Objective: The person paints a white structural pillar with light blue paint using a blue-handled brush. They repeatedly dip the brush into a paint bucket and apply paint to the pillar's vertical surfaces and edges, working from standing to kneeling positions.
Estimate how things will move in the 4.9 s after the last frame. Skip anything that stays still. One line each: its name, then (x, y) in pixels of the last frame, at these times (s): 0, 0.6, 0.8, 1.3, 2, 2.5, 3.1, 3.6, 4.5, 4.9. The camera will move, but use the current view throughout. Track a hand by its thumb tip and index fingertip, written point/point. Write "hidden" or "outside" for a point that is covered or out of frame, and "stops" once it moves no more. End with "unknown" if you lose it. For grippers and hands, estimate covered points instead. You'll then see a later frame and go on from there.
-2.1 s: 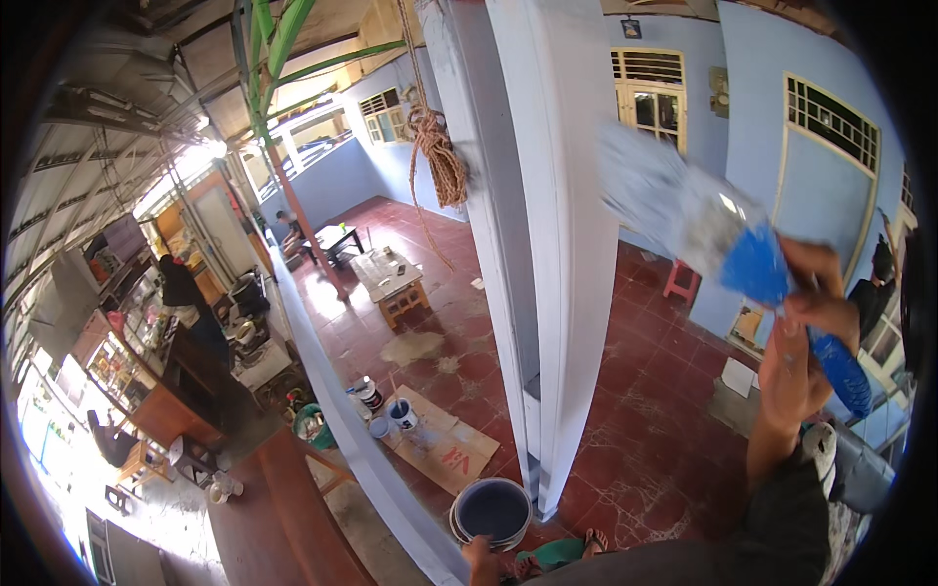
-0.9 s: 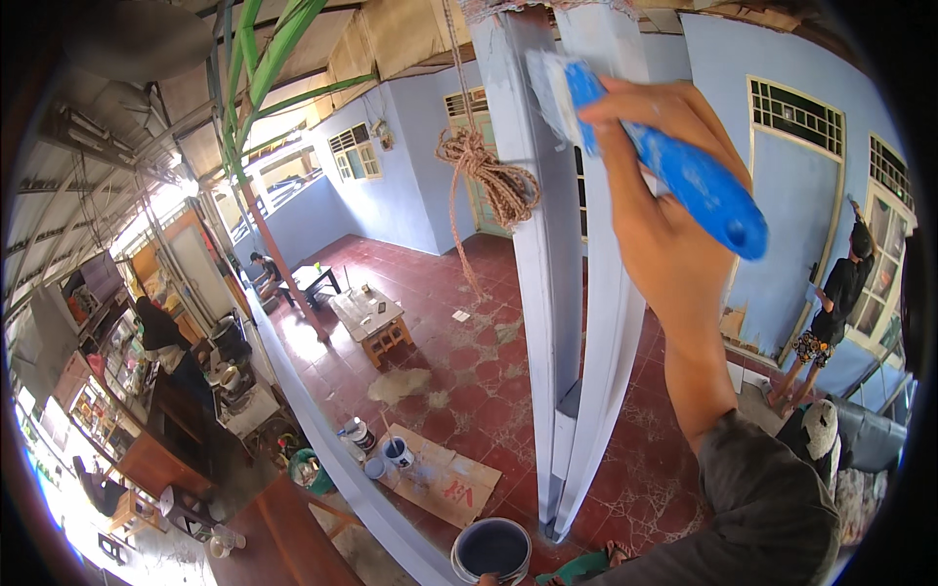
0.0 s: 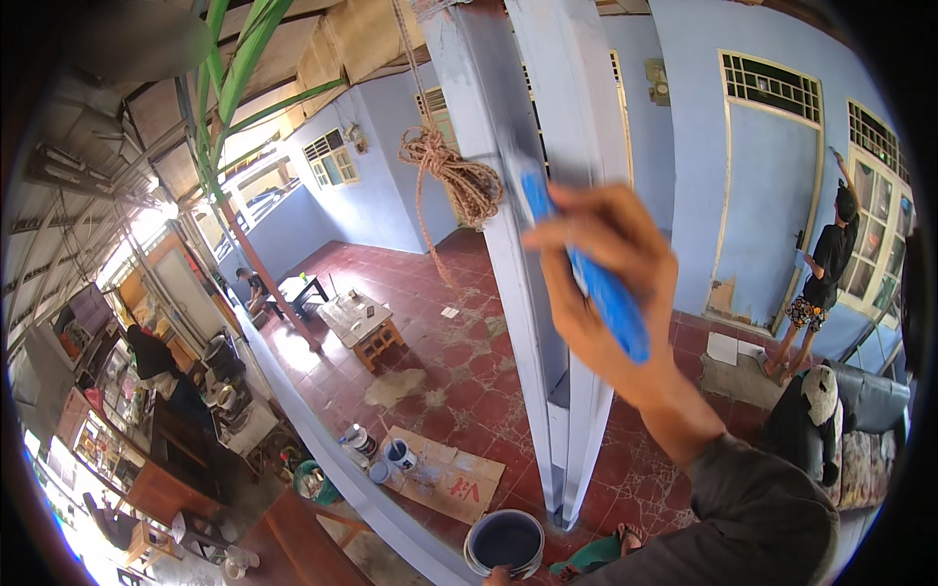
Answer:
blue-handled paintbrush: (569, 242) (574, 268) (589, 282) (572, 296) (597, 322) (574, 409) (580, 340) (588, 382) (575, 424) (624, 145)
left hand: (525, 566)/(508, 563) (524, 573)/(507, 569) (522, 576)/(506, 572) (519, 576)/(502, 570) (507, 572)/(494, 565) (508, 572)/(496, 568) (502, 574)/(490, 574) (498, 575)/(489, 577) (509, 579)/(494, 576) (514, 567)/(500, 564)
right hand: (555, 247)/(538, 249) (564, 269)/(547, 274) (574, 279)/(561, 281) (561, 301)/(543, 291) (580, 318)/(574, 327) (570, 416)/(565, 415) (568, 342)/(559, 339) (571, 375)/(566, 379) (577, 442)/(545, 429) (587, 136)/(564, 103)

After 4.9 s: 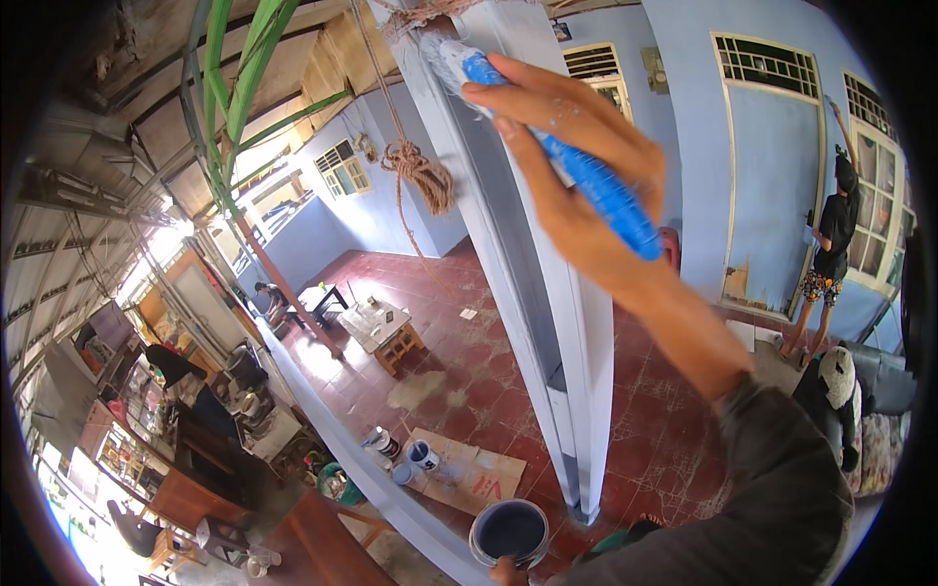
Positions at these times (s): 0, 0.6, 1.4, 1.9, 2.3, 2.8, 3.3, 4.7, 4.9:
blue-handled paintbrush: (535, 132) (431, 90) (605, 51) (592, 42) (620, 30) (614, 43) (601, 71) (625, 129) (639, 147)
paint bucket with light blue paint: (510, 535) (504, 548) (508, 548) (517, 545) (512, 545) (503, 549) (501, 552) (505, 563) (509, 566)
left hand: (527, 560)/(512, 557) (526, 563)/(511, 561) (530, 554)/(513, 556) (537, 542)/(520, 547) (537, 543)/(520, 548) (535, 549)/(517, 554) (536, 565)/(518, 568) (520, 576)/(513, 580) (524, 580)/(519, 582)
right hand: (506, 130)/(471, 108) (430, 113)/(404, 77) (605, 45)/(591, 27) (559, 37)/(545, 34) (593, 27)/(580, 16) (584, 44)/(573, 34) (585, 73)/(572, 65) (604, 137)/(592, 128) (617, 151)/(604, 140)

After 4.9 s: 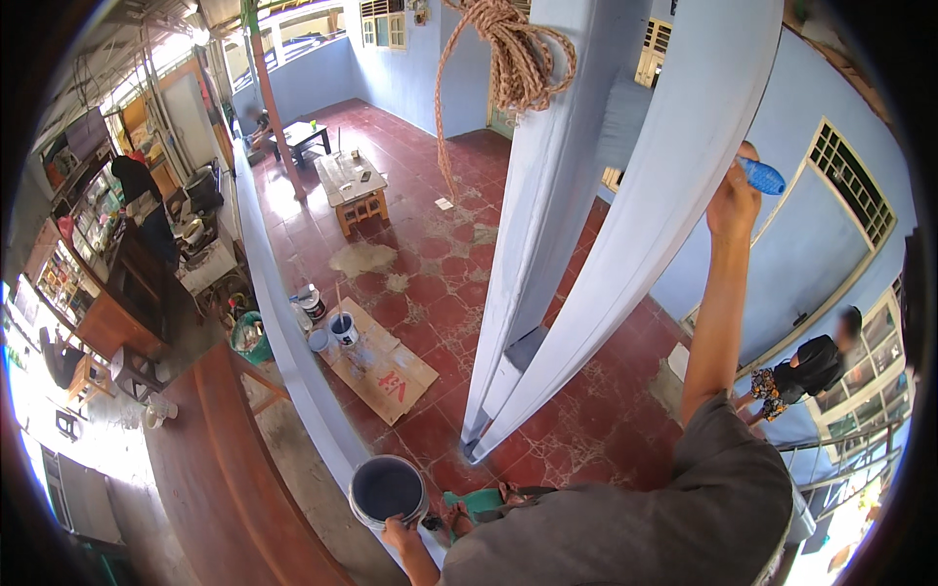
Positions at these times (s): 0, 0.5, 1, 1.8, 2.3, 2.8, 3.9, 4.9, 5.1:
blue-handled paintbrush: (752, 173) (727, 196) (742, 243) (517, 474) (459, 468) (484, 469) (627, 154) (626, 177) (741, 198)
paint bucket with light blue paint: (388, 494) (388, 495) (407, 476) (440, 473) (461, 485) (436, 484) (404, 484) (396, 468) (390, 475)
left hand: (399, 515)/(393, 513) (397, 518)/(387, 517) (407, 497)/(402, 498) (434, 499)/(423, 496) (457, 517)/(446, 514) (436, 518)/(422, 515) (411, 511)/(398, 511) (401, 497)/(392, 497) (397, 502)/(389, 502)
right hand: (727, 158)/(719, 137) (687, 180)/(686, 166) (714, 224)/(709, 207) (523, 478)/(516, 470) (448, 475)/(444, 469) (490, 463)/(477, 458) (702, 178)/(687, 155) (686, 168)/(693, 159) (714, 190)/(711, 164)

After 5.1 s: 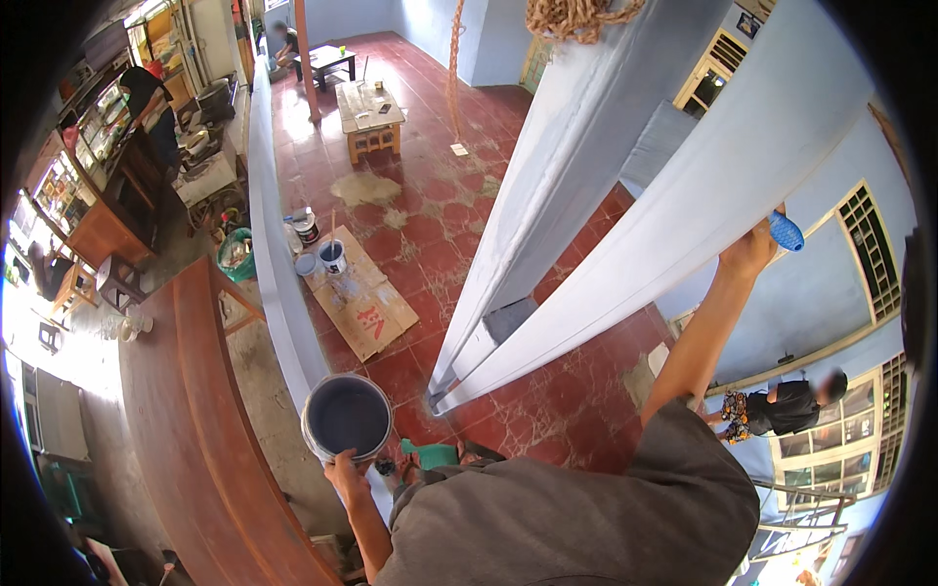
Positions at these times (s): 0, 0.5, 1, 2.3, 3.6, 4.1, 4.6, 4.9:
blue-handled paintbrush: (777, 226) (643, 190) (664, 149) (610, 218) (618, 346) (648, 403) hidden (704, 370)
paint bucket with light blue paint: (347, 419) (341, 424) (349, 421) (346, 428) (353, 435) (375, 417) (389, 406) (375, 418)
left hand: (350, 449)/(342, 447) (345, 453)/(337, 452) (350, 450)/(342, 448) (347, 458)/(339, 457) (352, 459)/(353, 456) (368, 434)/(371, 434) (378, 422)/(384, 424) (370, 444)/(373, 439)
right hand: (751, 207)/(754, 179) (715, 223)/(723, 213) (748, 205)/(739, 176) (679, 258)/(689, 248) (638, 359)/(624, 346) (676, 417)/(667, 383) unknown

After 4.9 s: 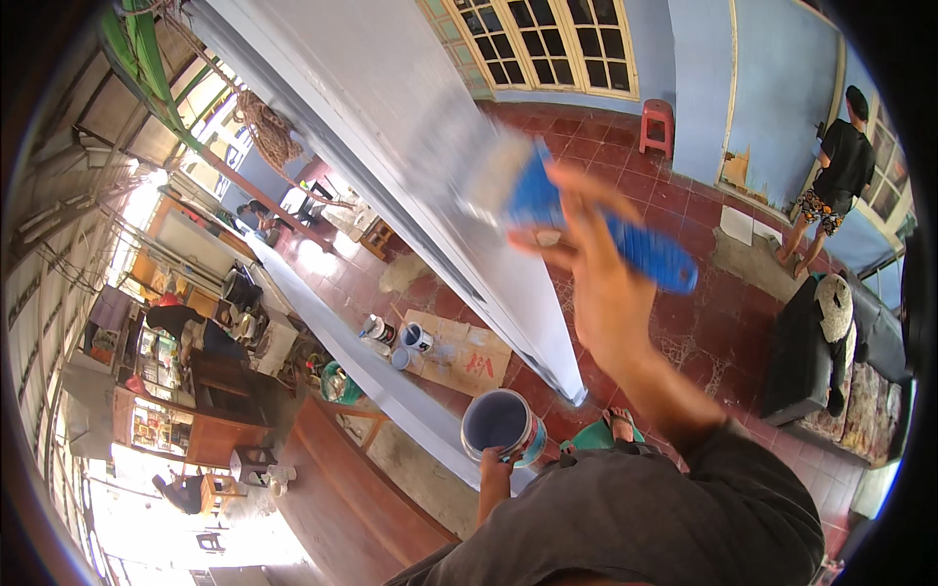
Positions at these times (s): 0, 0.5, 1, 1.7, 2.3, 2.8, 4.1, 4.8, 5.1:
blue-handled paintbrush: (545, 198) (606, 234) hidden (610, 294) (573, 285) (613, 407) (491, 422) (578, 330) (479, 36)
paint bucket with light blue paint: (501, 428) (502, 420) (501, 423) (497, 423) (496, 431) (503, 415) (495, 431) (492, 415) (495, 404)
left hand: (507, 452)/(509, 447) (521, 448)/(505, 441) (520, 446)/(507, 443) (513, 450)/(501, 445) (498, 460)/(492, 454) (492, 440)/(485, 432) (488, 464)/(475, 456) (484, 445)/(474, 439) (483, 433)/(476, 428)
right hand: (580, 198)/(554, 177) (631, 226)/(614, 210) unknown

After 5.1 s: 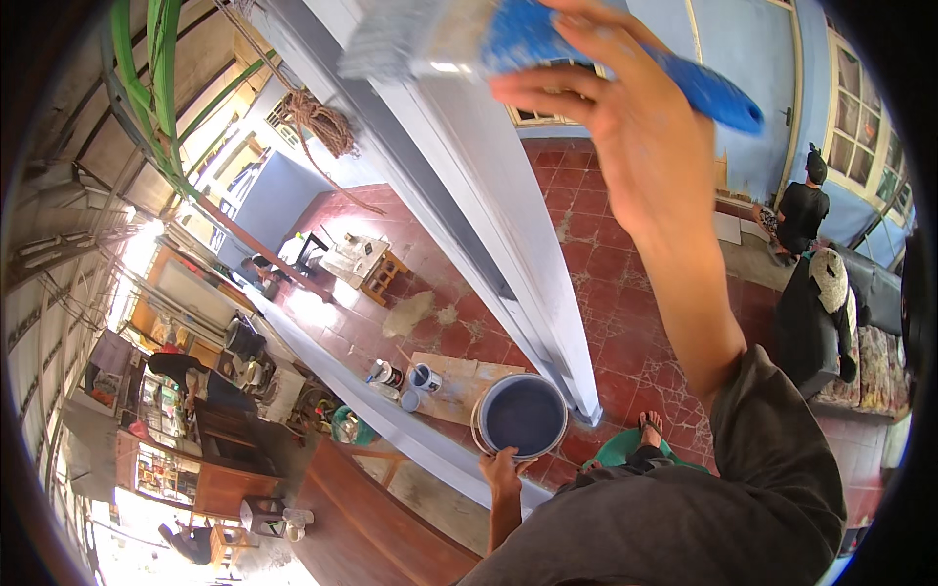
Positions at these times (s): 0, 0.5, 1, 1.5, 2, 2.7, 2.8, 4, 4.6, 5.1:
blue-handled paintbrush: (542, 41) (600, 278) outside (559, 110) (566, 91) (601, 243) (612, 264) (617, 340) (592, 205) (620, 356)
paint bucket with light blue paint: (520, 418) (525, 425) (526, 417) (528, 412) (516, 418) (524, 436) (525, 436) (530, 434) (536, 421) (528, 440)
left hand: (512, 447)/(504, 444) (516, 453)/(508, 450) (519, 443)/(511, 443) (524, 440)/(522, 441) (513, 446)/(505, 445) (525, 460)/(515, 460) (528, 463)/(517, 462) (533, 461)/(522, 461) (541, 455)/(528, 449) (521, 466)/(513, 466)
right hand: (619, 60)/(564, 25) (613, 273)/(604, 259) outside (580, 96)/(561, 84) (579, 66)/(557, 64) (609, 225)/(601, 220) (614, 257)/(607, 253) (617, 331)/(611, 324) (595, 199)/(581, 185) (620, 343)/(616, 339)

